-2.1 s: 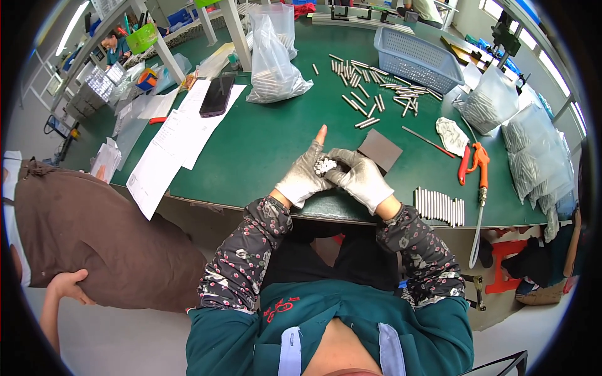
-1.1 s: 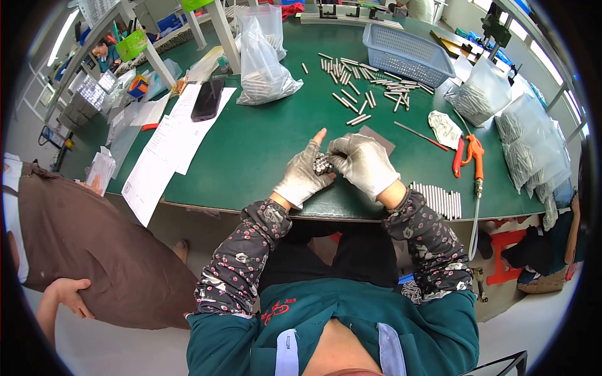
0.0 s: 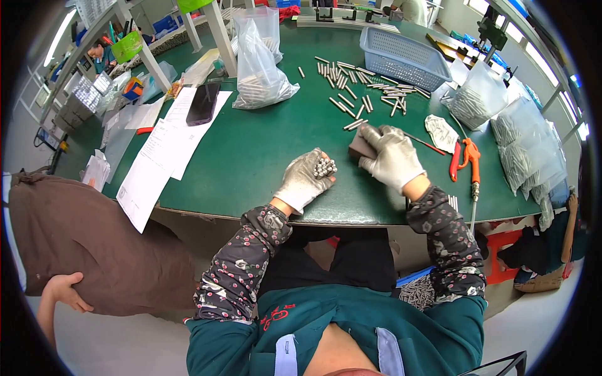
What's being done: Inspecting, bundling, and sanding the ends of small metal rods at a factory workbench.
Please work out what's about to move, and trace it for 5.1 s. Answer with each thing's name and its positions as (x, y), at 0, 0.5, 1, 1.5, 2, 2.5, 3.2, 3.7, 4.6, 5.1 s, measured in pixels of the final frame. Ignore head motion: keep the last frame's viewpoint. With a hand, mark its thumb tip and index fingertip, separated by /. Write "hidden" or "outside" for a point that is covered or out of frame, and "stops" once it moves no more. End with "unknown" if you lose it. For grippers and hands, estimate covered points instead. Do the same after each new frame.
brown sanding block: (364, 144) (350, 145) (342, 159) (380, 156) stops
left hand: (334, 181)/(324, 165) (330, 181)/(322, 166) (331, 183)/(322, 167) (335, 184)/(327, 166) (334, 190)/(308, 130) (326, 185)/(306, 129) (324, 184)/(308, 129) (328, 187)/(321, 136) stops
right hand: (364, 161)/(364, 130) (354, 149)/(356, 130) (348, 162)/(348, 137) (353, 172)/(359, 142) (320, 173)/(322, 160) (329, 167)/(325, 158) (332, 168)/(327, 159) (335, 172)/(331, 163) (326, 174)/(326, 158) (328, 173)/(329, 159)

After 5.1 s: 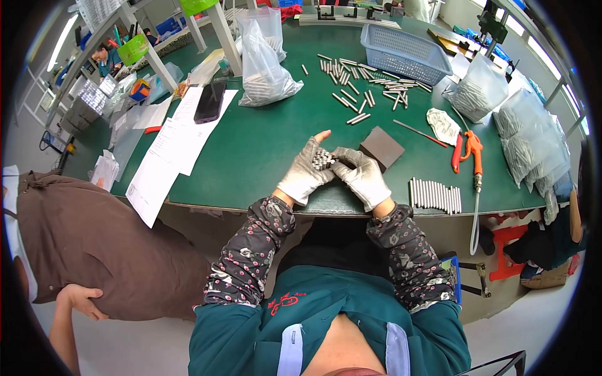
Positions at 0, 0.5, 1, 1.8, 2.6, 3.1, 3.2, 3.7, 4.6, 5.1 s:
brown sanding block: (382, 149) (382, 149) (351, 149) (334, 155) (343, 149) (374, 152) stops
left hand: (334, 177)/(329, 133) (334, 176)/(322, 127) (335, 177)/(319, 127) (334, 171)/(320, 127) (334, 174)/(322, 128) (336, 180)/(313, 125) (336, 181)/(310, 126) (327, 189)/(319, 158) (331, 188)/(320, 157) (329, 187)/(322, 161)
right hand: (333, 167)/(334, 153) (350, 159)/(353, 146) (349, 172)/(353, 139) (343, 159)/(345, 144) (351, 154)/(356, 136) (330, 176)/(336, 150) (325, 176)/(331, 152) (318, 178)/(320, 159) stops

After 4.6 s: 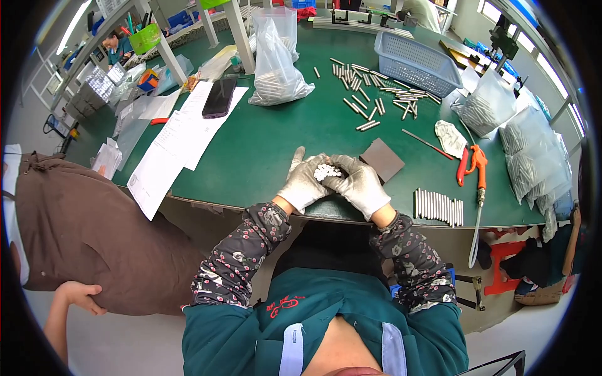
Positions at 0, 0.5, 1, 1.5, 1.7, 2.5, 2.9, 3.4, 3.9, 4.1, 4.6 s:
brown sanding block: (382, 160) (382, 160) (382, 160) (378, 157) (340, 169) (328, 173) (365, 139) (358, 140) (375, 155) (385, 153) (385, 153)
left hand: (336, 192)/(326, 160) (333, 191)/(328, 165) (336, 190)/(330, 167) (335, 188)/(331, 167) (334, 190)/(331, 168) (338, 187)/(335, 169) (339, 187)/(334, 169) (338, 188)/(333, 169) (336, 186)/(330, 168) stops
right hand: (325, 179)/(329, 163) (326, 180)/(332, 162) (345, 178)/(349, 159) (371, 174)/(382, 145) (343, 191)/(344, 160) (346, 176)/(347, 151) (356, 156)/(362, 142) (354, 163)/(355, 143) (370, 170)/(378, 148) (357, 179)/(362, 155) (344, 181)/(348, 165)

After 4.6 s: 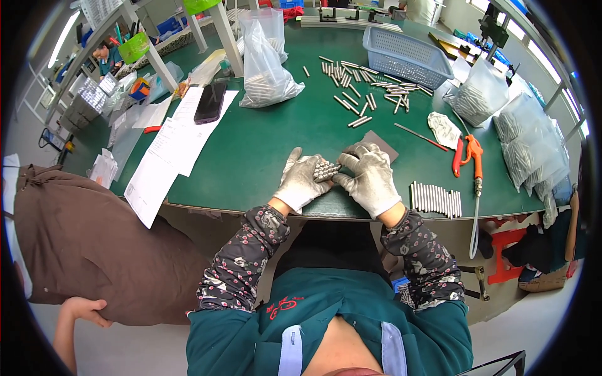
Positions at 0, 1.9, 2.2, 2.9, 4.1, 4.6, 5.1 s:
bundle of small metal rods: (325, 172) (315, 167) (314, 167) (317, 166) (316, 170) (315, 166) (315, 164)
brown sanding block: (379, 149) (379, 149) (379, 149) (367, 150) (371, 155) stops
right hand: (338, 179)/(341, 162) (322, 173)/(329, 166) (324, 173)/(330, 166) (352, 163)/(361, 138) (328, 181)/(332, 165) (329, 175)/(331, 165) (330, 173)/(330, 162)

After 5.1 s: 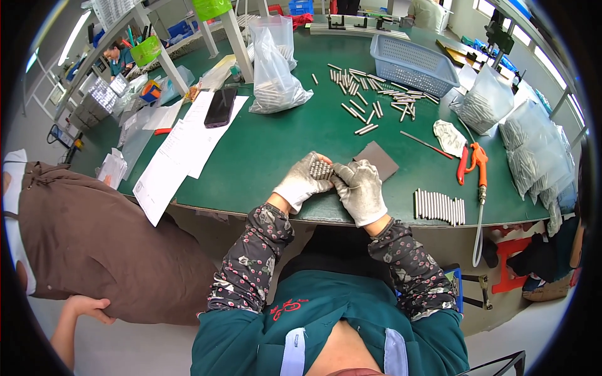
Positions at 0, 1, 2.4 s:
left hand: (334, 187)/(330, 166) (331, 193)/(327, 153) (330, 196)/(332, 157)
right hand: (335, 179)/(335, 168) (312, 178)/(324, 167) (332, 163)/(328, 163)

